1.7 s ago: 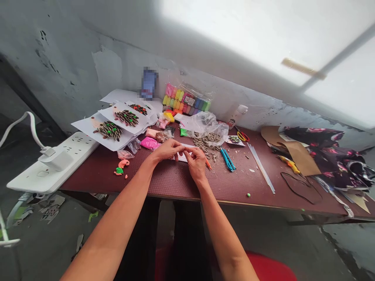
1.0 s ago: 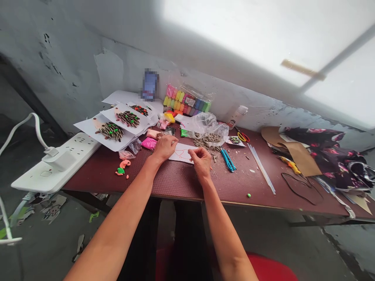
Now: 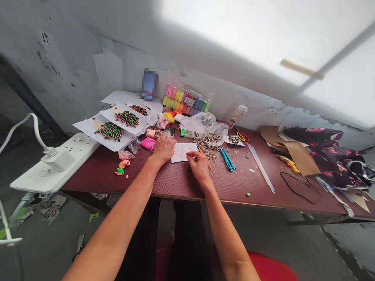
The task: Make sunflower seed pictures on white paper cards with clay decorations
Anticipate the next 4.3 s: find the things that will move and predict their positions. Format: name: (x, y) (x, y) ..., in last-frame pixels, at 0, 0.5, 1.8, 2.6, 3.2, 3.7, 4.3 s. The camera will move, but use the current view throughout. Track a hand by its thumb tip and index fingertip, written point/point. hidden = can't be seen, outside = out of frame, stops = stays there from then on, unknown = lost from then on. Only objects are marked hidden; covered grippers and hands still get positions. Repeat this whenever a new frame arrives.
small brown clay piece: (189, 157) (189, 159) hidden hidden hidden hidden (207, 155)
right hand: (188, 156)/(185, 156) (187, 157)/(183, 157) (186, 161)/(180, 158) (188, 162)/(182, 159) (188, 162)/(181, 158) (191, 162)/(183, 156) (200, 161)/(192, 152)

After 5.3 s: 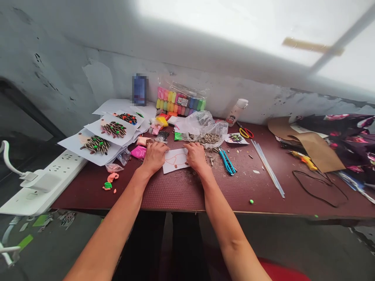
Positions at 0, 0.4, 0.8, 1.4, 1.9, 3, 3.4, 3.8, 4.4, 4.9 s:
bag of black clay: (163, 136) (163, 136) (163, 136) (163, 136) (163, 136) (163, 136) (164, 135) (163, 136) (170, 134) (167, 137)
left hand: (164, 151)/(170, 151) (163, 152)/(169, 151) (164, 151)/(169, 151) (155, 146)/(157, 138) (173, 147)/(174, 146) (160, 143)/(166, 137) (160, 139)/(164, 138) (155, 137)/(159, 136) (163, 133)/(163, 126) (171, 135)/(167, 132)
right hand: (189, 151)/(183, 145) (185, 152)/(183, 151) (183, 153)/(182, 154) (184, 152)/(182, 153) (178, 146)/(177, 145) (182, 149)/(178, 149) (180, 147)/(176, 147) (167, 139)/(167, 141) (177, 137)/(176, 137) (176, 136)/(176, 139)

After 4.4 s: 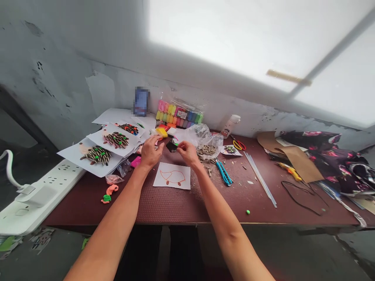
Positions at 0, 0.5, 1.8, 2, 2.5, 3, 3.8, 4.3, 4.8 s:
bag of black clay: (171, 145) (169, 148) (169, 153) (169, 153) (168, 153) (168, 153) (167, 153) (162, 148) (162, 152)
left hand: (164, 144)/(163, 137) (173, 146)/(168, 143) (178, 152)/(173, 151) (178, 151)/(173, 150) (178, 150)/(173, 149) (178, 152)/(173, 151) (178, 153)/(173, 148) (168, 148)/(166, 146) (159, 147)/(160, 141)
right hand: (177, 148)/(176, 148) (178, 147)/(177, 150) (174, 152)/(177, 153) (176, 153)/(179, 155) (175, 152)/(173, 152) (174, 152)/(174, 154) (175, 154)/(175, 156) (179, 149)/(178, 149) (178, 150)/(180, 152)

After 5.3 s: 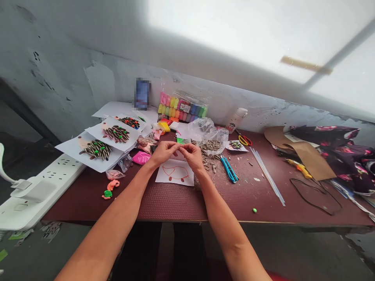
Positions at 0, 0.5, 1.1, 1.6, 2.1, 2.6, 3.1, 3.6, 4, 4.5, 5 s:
tiny black clay piece: (179, 146) (178, 146) (178, 146) (180, 146) (178, 147) (186, 157) (189, 174) stops
left hand: (180, 144)/(180, 148) (181, 143)/(178, 145) (179, 140)/(174, 145) (177, 141)/(176, 140) (180, 141)/(184, 143) (181, 145)/(180, 142) (177, 156)/(180, 155) (177, 157)/(179, 156) (177, 157)/(179, 156) (177, 161)/(179, 159) (177, 161)/(179, 158)
right hand: (177, 146)/(179, 150) (178, 148)/(176, 147) (179, 146)/(179, 148) (179, 144)/(181, 149) (174, 148)/(179, 148) (186, 157)/(184, 159) (189, 175)/(187, 177) (188, 175)/(187, 177) (190, 179)/(187, 179) stops

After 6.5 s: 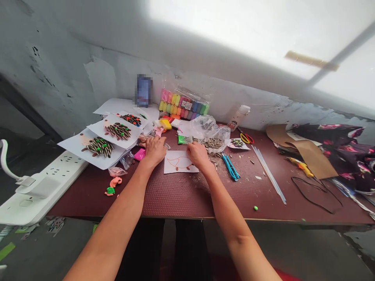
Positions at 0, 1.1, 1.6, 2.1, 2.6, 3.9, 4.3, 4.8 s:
bag of black clay: (165, 146) (170, 149) (169, 147) (168, 145) (173, 147) stops
clear bag with pale pink clay: (159, 131) hidden hidden hidden hidden (161, 131) (170, 135) (159, 137)
left hand: (164, 146)/(167, 140) (170, 139)/(170, 136) (168, 135)/(167, 134) (162, 142)/(169, 139) (162, 143)/(166, 139) (164, 134)/(165, 134) (173, 134)/(168, 131) (164, 143)/(167, 142)

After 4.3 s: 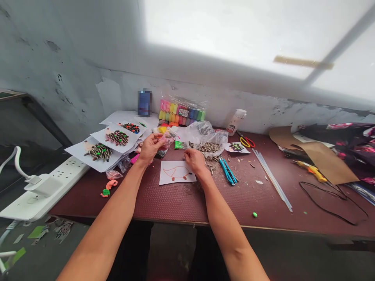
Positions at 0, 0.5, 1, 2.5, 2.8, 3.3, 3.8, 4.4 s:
clear bag with pale pink clay: (164, 140) (156, 143) hidden hidden hidden hidden hidden hidden
small clear plastic bag: hidden hidden hidden hidden (155, 122) (178, 152) (174, 152) (170, 153)
left hand: (167, 138)/(163, 136) (161, 149)/(164, 148) (164, 150)/(169, 146) (160, 136)/(159, 131) (156, 127)/(156, 123) (178, 152)/(177, 147) (173, 152)/(173, 146) (170, 149)/(170, 148)
right hand: (186, 154)/(183, 155) (187, 154)/(184, 156) (186, 155)/(184, 156) (188, 154)/(185, 155) (187, 153)/(184, 155) (180, 149)/(179, 153) (179, 152)/(178, 155) (175, 152)/(176, 158)

